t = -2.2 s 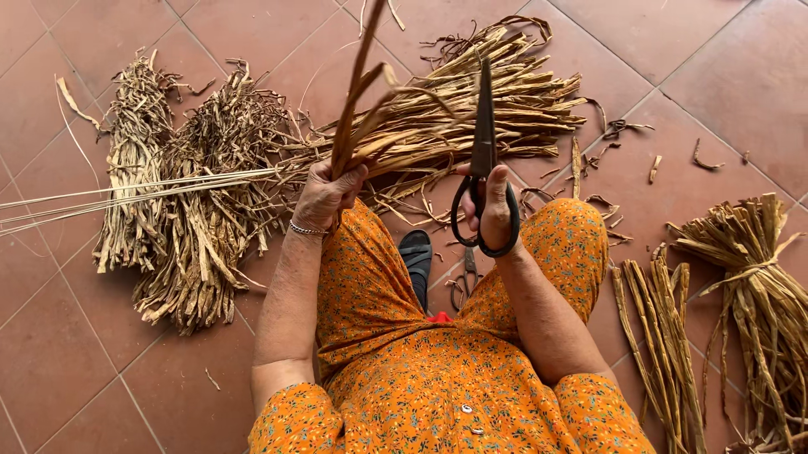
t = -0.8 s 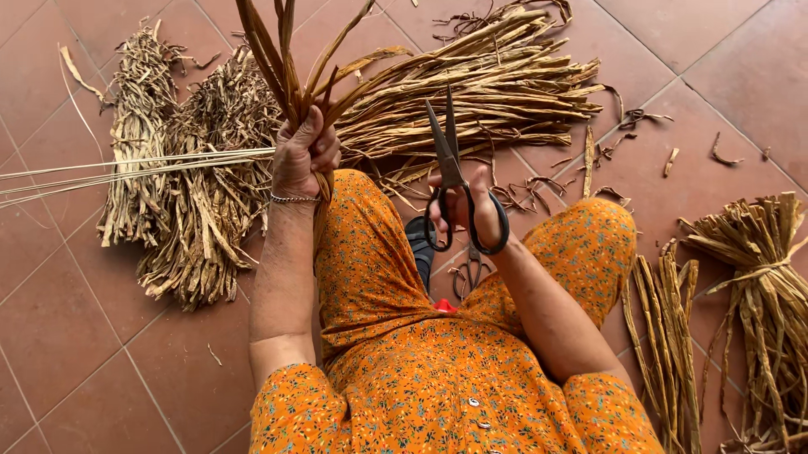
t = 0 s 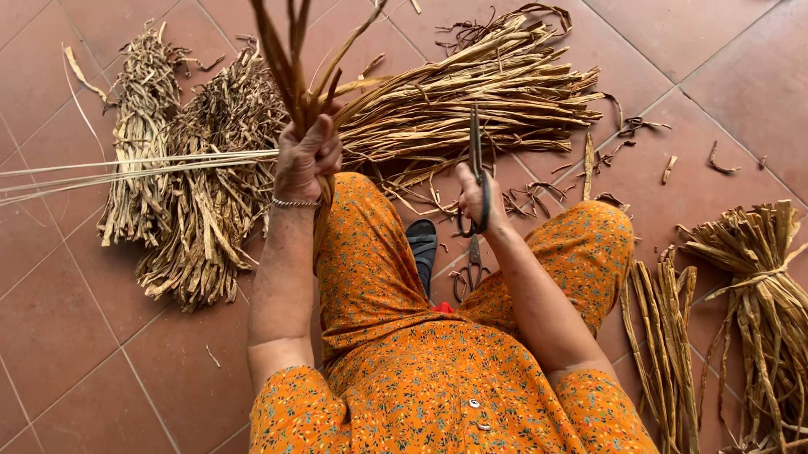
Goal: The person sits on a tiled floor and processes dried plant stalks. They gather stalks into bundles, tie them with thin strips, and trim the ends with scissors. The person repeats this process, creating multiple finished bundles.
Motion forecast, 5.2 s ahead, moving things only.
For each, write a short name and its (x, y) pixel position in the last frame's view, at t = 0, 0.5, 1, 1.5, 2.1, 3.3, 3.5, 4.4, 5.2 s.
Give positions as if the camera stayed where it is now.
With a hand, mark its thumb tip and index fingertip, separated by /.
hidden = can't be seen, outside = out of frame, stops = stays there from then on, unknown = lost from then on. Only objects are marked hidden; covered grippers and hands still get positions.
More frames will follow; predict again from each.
large black-handled scissors: (477, 177) (469, 214) (474, 223) (471, 212) stops
bunch of dried stalks: (309, 116) (301, 93) (378, 113) (465, 136) (785, 337) hidden hidden hidden hidden
pair of dried stalks: (588, 166) (588, 166) (588, 166) (588, 166) (588, 166) (588, 166) (632, 236) (558, 154) (473, 143)
left hand: (323, 122)/(339, 114) (328, 52)/(328, 70) unknown
right hand: (460, 163)/(456, 181) (448, 222)/(478, 211) (452, 225)/(473, 232) (446, 158)/(482, 114) outside (541, 265)/(570, 243) (547, 267)/(574, 239) (614, 192)/(610, 187) (689, 227)/(668, 214)

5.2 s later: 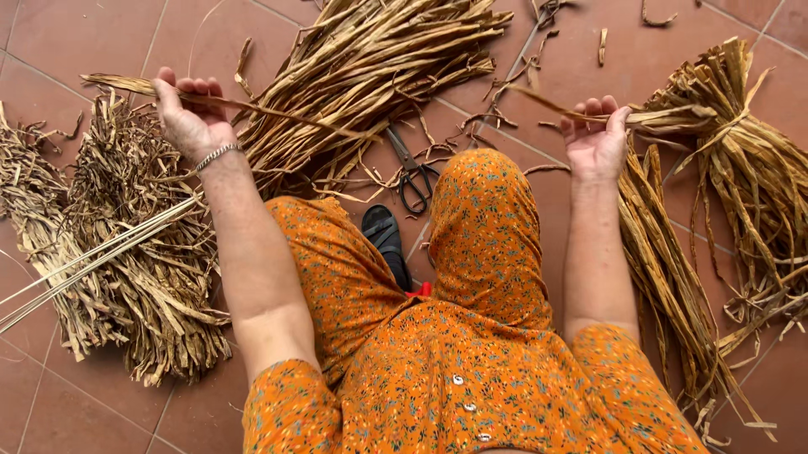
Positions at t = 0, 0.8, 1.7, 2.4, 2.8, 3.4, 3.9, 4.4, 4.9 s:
large black-handled scissors: (409, 168) (409, 168) (406, 159) (434, 200) (437, 150) (445, 145) (440, 141) (459, 134) (438, 165)
pair of dried stalks: (341, 129) (348, 72) (261, 105) (276, 120) (309, 135) (347, 139) (343, 131) (325, 126) (252, 110)
left hand: (145, 65)/(161, 51) (354, 57)/(375, 48) (290, 87)/(301, 82) (291, 72)/(314, 82) (331, 83)/(349, 97) (385, 114)/(389, 122) (384, 107)/(388, 115) (367, 107)/(370, 121) (201, 46)/(223, 53)
right hand: (629, 97)/(603, 91) (414, 63)/(402, 56) (410, 189)/(415, 159) (420, 218)/(449, 190) (445, 167)/(436, 139) (455, 146)/(432, 140) (456, 151)/(428, 129) (481, 136)/(442, 136) (451, 168)/(430, 167)

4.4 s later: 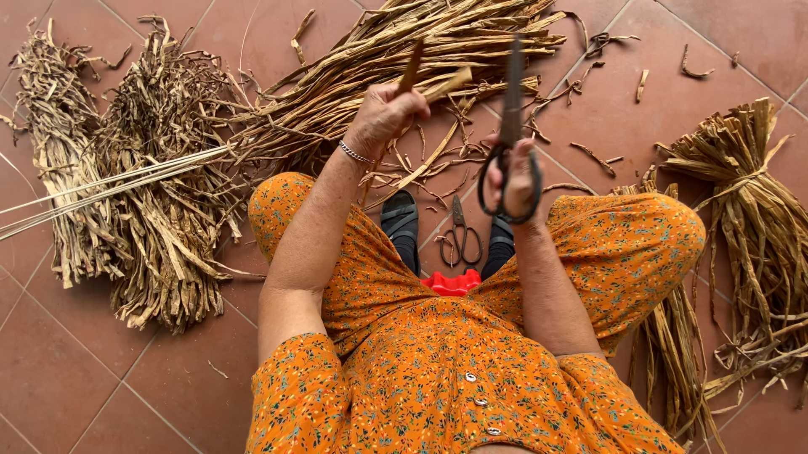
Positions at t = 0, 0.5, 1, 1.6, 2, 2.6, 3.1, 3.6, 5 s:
large black-handled scissors: (510, 139) (480, 165) (454, 160) (495, 160) (539, 161) (531, 167) (523, 168) (521, 154) (467, 192)
pair of dried stalks: (398, 101) (334, 72) (341, 82) (305, 82) (368, 66) hidden hidden hidden hidden
long thin dried stalk: (429, 160) (429, 160) (429, 160) (429, 160) (429, 160) (422, 170) (408, 170) (479, 197) hidden
left hand: (427, 97)/(426, 111) (294, 5)/(310, 17) (315, 34)/(335, 40) (237, 36)/(253, 30) (373, 66)/(372, 69) (415, 179)/(419, 175) (409, 181)/(404, 177) (468, 226)/(476, 223) unknown
right hand: (532, 144)/(489, 140) (495, 169)/(468, 168) (484, 155)/(432, 166) (523, 149)/(476, 155) (557, 147)/(523, 151) (524, 151)/(514, 160) (508, 144)/(508, 152) (483, 159)/(503, 136) (445, 214)/(471, 183)

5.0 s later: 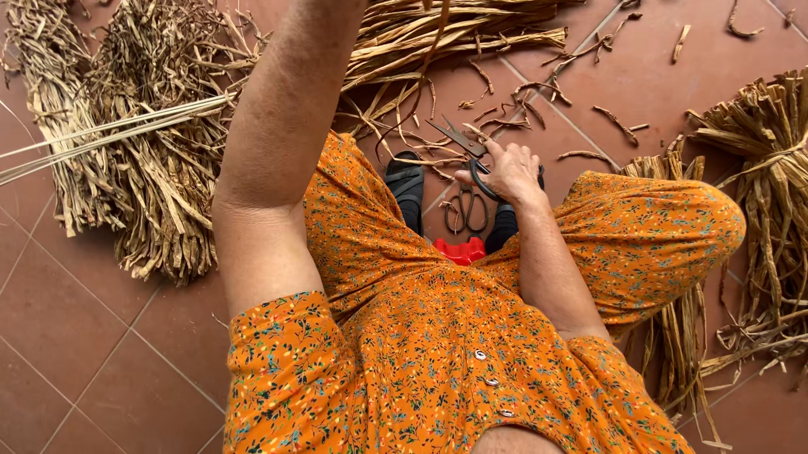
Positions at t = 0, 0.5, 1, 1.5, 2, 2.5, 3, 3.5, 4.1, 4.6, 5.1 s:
large black-handled scissors: (477, 154) (449, 156) (469, 164) (462, 170) stops
long thin dried stalk: hidden hidden hidden (594, 40) (776, 102) (664, 287) hidden hidden hidden hidden hidden
handful of long dried stalks: hidden hidden hidden hidden hidden hidden hidden (443, 67) (438, 85) (448, 96) (503, 115)
right hand: (453, 178)/(483, 145) (425, 160)/(452, 153) (462, 167)/(479, 154) (458, 90)/(460, 112) (661, 55)/(671, 33) (674, 272)/(673, 258) (649, 212)/(674, 198) (637, 107)/(656, 84) (500, 108)/(511, 94) (501, 68)/(449, 74) (538, 53)/(542, 36)

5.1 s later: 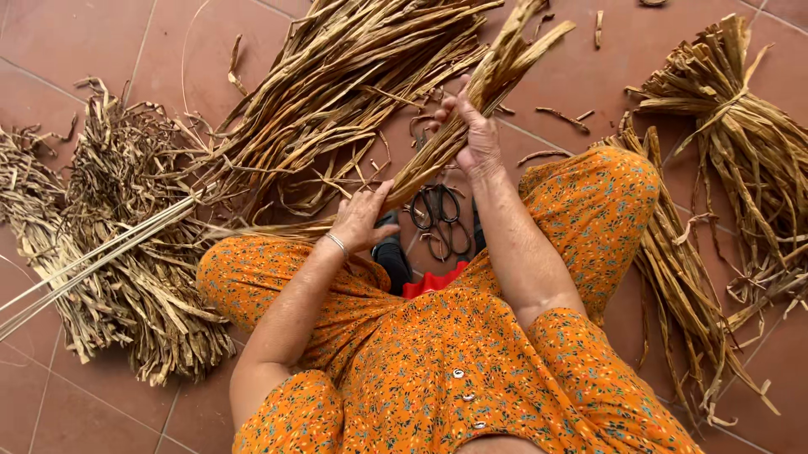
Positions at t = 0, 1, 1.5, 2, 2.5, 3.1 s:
handful of long dried stalks: (448, 139) (464, 129) (467, 121) (445, 119) (448, 131) (442, 112)
left hand: (398, 221)/(395, 170) (434, 115)/(423, 101) (411, 93)/(415, 96) (426, 59)/(429, 47) (444, 128)/(443, 107) (446, 90)/(438, 76)
right hand: (456, 81)/(459, 62) (456, 96)/(450, 95) (461, 95)/(448, 90) (434, 116)/(424, 115) (454, 102)/(433, 94) (419, 113)/(422, 114)

